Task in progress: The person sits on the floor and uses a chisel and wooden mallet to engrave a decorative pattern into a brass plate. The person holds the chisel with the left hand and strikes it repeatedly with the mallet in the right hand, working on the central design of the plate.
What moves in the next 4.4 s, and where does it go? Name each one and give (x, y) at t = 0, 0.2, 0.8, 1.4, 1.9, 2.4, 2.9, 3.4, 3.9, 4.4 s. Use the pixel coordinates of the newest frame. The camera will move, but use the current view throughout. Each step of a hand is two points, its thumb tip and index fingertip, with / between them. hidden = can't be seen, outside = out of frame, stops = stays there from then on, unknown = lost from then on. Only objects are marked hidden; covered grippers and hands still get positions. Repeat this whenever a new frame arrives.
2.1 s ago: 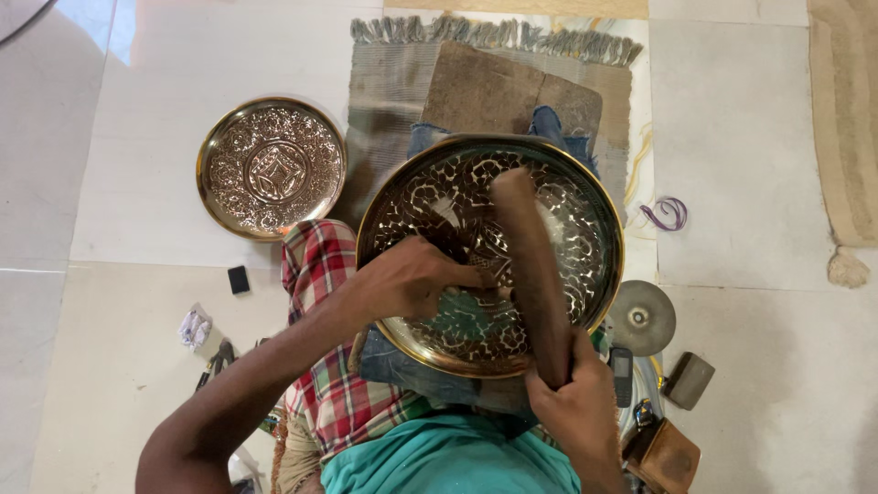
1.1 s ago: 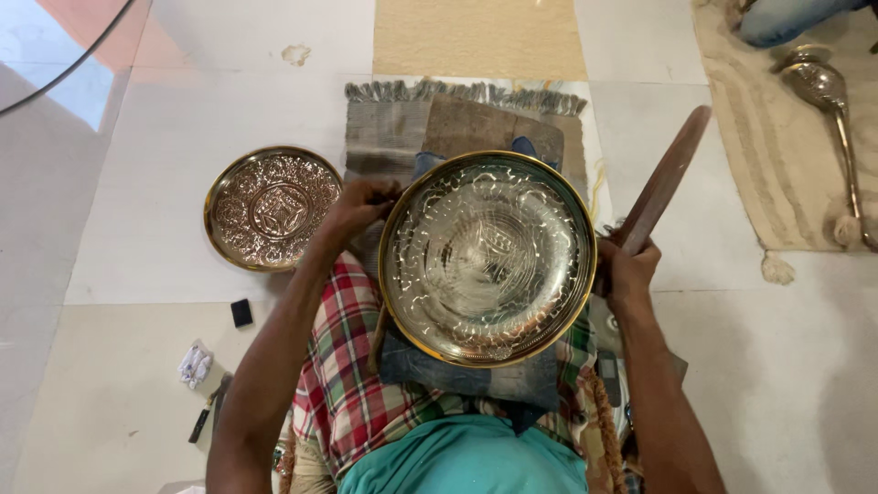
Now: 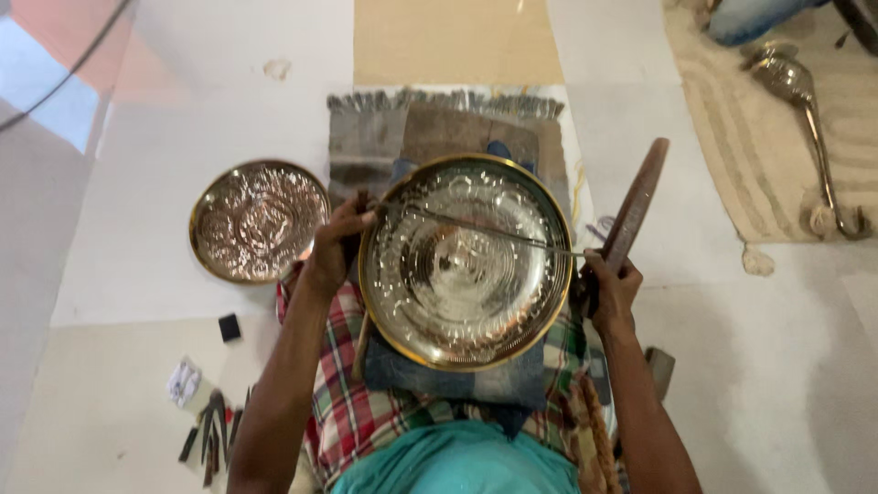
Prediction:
large engraved brass plate: (465, 262) (454, 244) (445, 251) stops
wooden mallet stick: (628, 220) (616, 173) (629, 294) (520, 306) (502, 295) (512, 273) (502, 278) (482, 273) (501, 266) (539, 267)
small metal chisel: (368, 207) (359, 183) (441, 236) (448, 251) (464, 268) (459, 273) (461, 274) (453, 272) (458, 271) (451, 266)
thin grey holding cord: (480, 231) (464, 203) (450, 210) stops
left hand: (386, 196)/(403, 179) (375, 176)/(397, 167) (432, 264)/(444, 243) (408, 271)/(447, 244) (413, 278)/(467, 257) (407, 284)/(464, 266) (405, 283)/(461, 266) (405, 279)/(461, 263) (401, 279)/(456, 259) (399, 275)/(456, 257)
right hand: (574, 227)/(583, 235) (550, 204)/(570, 198) (537, 337)/(547, 331) (491, 374)/(509, 355) (488, 366)/(511, 336) (490, 338)/(506, 314) (490, 347)/(505, 323) (482, 346)/(498, 320) (477, 341)/(495, 317) (480, 331)/(496, 308)

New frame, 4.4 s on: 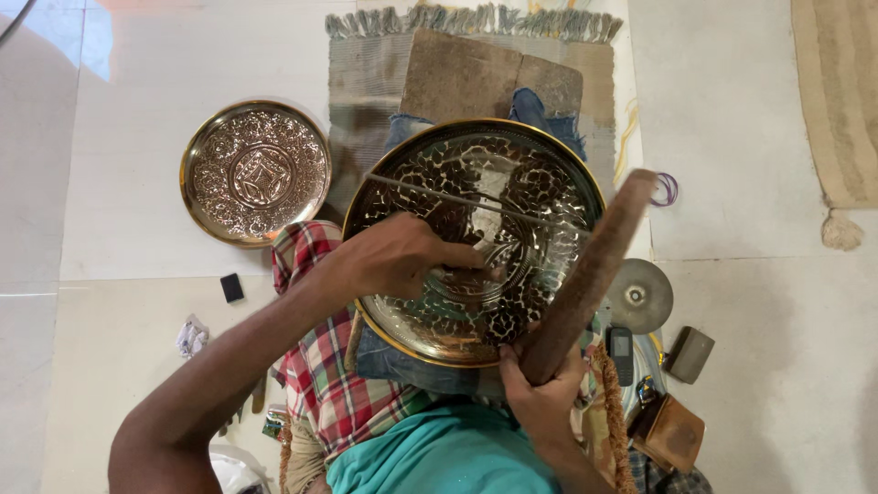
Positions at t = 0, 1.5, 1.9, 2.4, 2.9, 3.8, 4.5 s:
wooden mallet stick: (589, 277) (540, 249) (514, 238) (538, 234) (543, 240) (512, 228) (548, 252)
small metal chisel: (480, 273) (480, 265) (481, 261) (482, 257) (481, 258) (479, 251) (460, 242)
left hand: (417, 278)/(487, 264) (409, 263)/(478, 249) (407, 263)/(477, 245) (413, 259)/(480, 244) (410, 255)/(476, 243) (414, 247)/(476, 235) (448, 258)/(462, 230)
right hand: (508, 346)/(529, 319) (496, 334)/(516, 310) (496, 336)/(518, 309) (497, 328)/(516, 303) (497, 327)/(517, 295) (491, 329)/(510, 298) (524, 340)/(548, 308)

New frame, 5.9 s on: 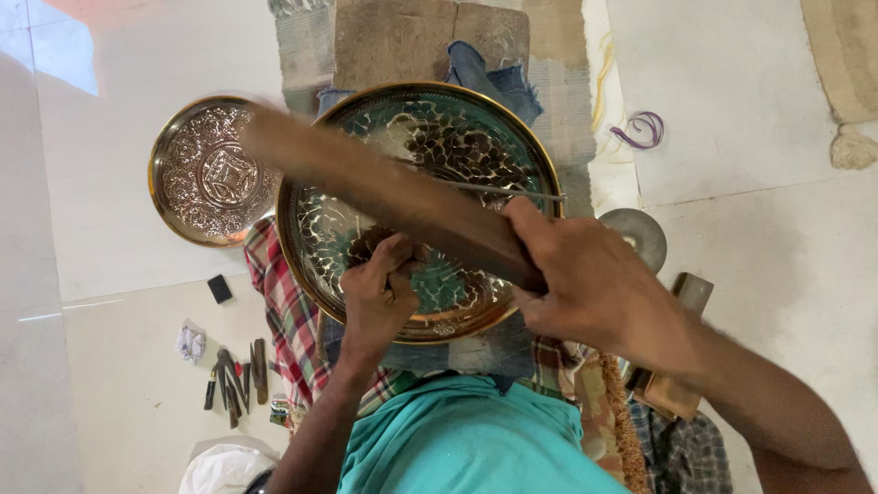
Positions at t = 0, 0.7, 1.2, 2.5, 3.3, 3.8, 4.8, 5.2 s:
wooden mallet stick: (398, 200) (394, 218) (399, 198) (485, 205) (486, 221) (512, 252) (433, 213) (441, 218)
small metal chisel: (418, 255) (408, 263) (415, 253) (437, 244) (443, 250) (415, 236) (420, 246) (420, 248)
left hand: (395, 261)/(414, 237) (395, 265)/(415, 234) (397, 263)/(415, 235) (394, 280)/(429, 230) (394, 280)/(435, 240) (385, 272)/(418, 225) (381, 274)/(413, 226) (378, 270)/(420, 231)
right hand: (519, 289)/(518, 237) (503, 277)/(503, 226) (515, 286)/(517, 228) (521, 305)/(531, 260) (517, 313)/(535, 279) (514, 341)/(531, 315) (505, 305)/(521, 266) (502, 310)/(515, 276)

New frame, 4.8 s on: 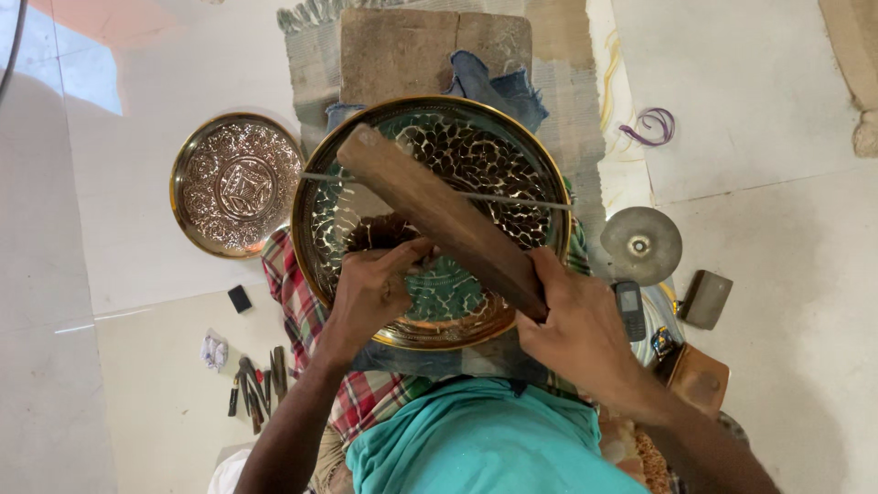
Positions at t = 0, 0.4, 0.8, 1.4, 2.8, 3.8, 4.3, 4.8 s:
wooden mallet stick: (443, 220) (451, 224) (490, 217) (531, 242) (593, 270) (406, 201) (423, 206) (443, 219)
small metal chisel: (432, 252) (432, 254) (440, 252) (453, 259) (424, 230) (433, 257) (436, 254) (429, 256)
left hand: (395, 281)/(424, 233) (391, 278)/(431, 238) (395, 279)/(435, 239) (400, 281)/(442, 244) (426, 248)/(430, 230) (408, 260)/(427, 245) stops
right hand: (518, 308)/(532, 270) (515, 314)/(527, 279) (520, 314)/(533, 280) (518, 333)/(535, 298) (509, 333)/(526, 320) (535, 277)/(538, 233) (547, 276)/(542, 224) (553, 283)/(548, 220)

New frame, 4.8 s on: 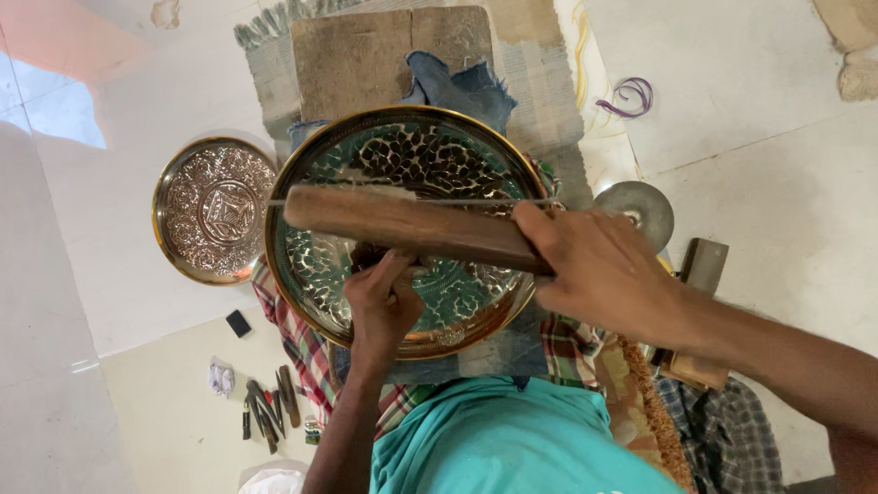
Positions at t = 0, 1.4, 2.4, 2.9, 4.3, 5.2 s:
wooden mallet stick: (418, 229) (481, 211) (548, 212) (483, 232) (468, 202) (508, 183)
small metal chisel: (413, 263) (441, 246) (449, 248) (442, 248) (435, 247) (432, 247)
left hand: (395, 265)/(414, 250) (400, 272)/(432, 234) (402, 276)/(435, 239) (399, 279)/(431, 237) (395, 279)/(422, 237) (392, 287)/(416, 240)
right hand: (535, 280)/(523, 217) (550, 299)/(549, 251) (549, 306)/(556, 273) (544, 313)/(551, 279) (525, 291)/(532, 256) (523, 288)/(535, 257)

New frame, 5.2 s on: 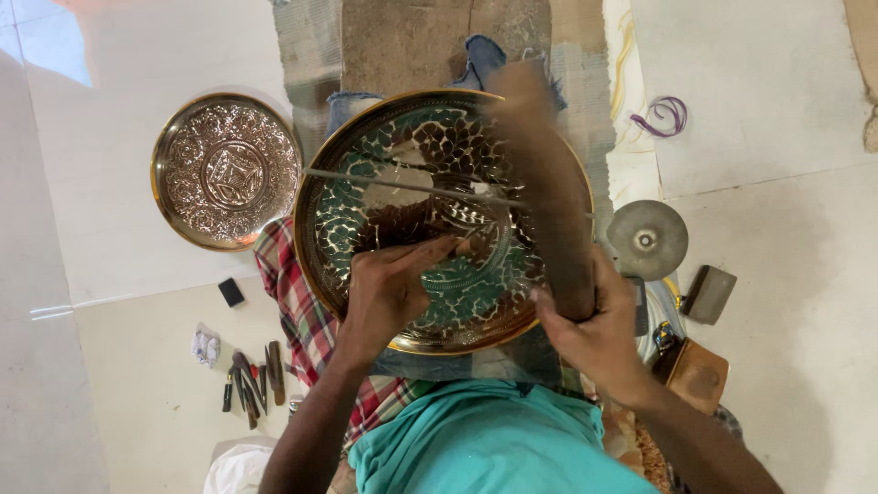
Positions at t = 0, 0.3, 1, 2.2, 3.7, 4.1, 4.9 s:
wooden mallet stick: (549, 192) (517, 191) (535, 248) (525, 198) (580, 229) (557, 233) (605, 226)
small metal chisel: (462, 247) (464, 247) (441, 243) (455, 248) (472, 254) stops
left hand: (415, 282)/(449, 238) (417, 285)/(453, 237) (410, 266)/(440, 230) (402, 276)/(445, 233) (405, 271)/(457, 240) (409, 273)/(458, 239) (403, 268)/(455, 237)
right hand: (551, 300)/(565, 271) (539, 293)/(557, 267) (522, 347)/(531, 317) (534, 308)/(551, 280) (540, 325)/(556, 299) (541, 326)/(560, 297) (534, 314)/(551, 289)

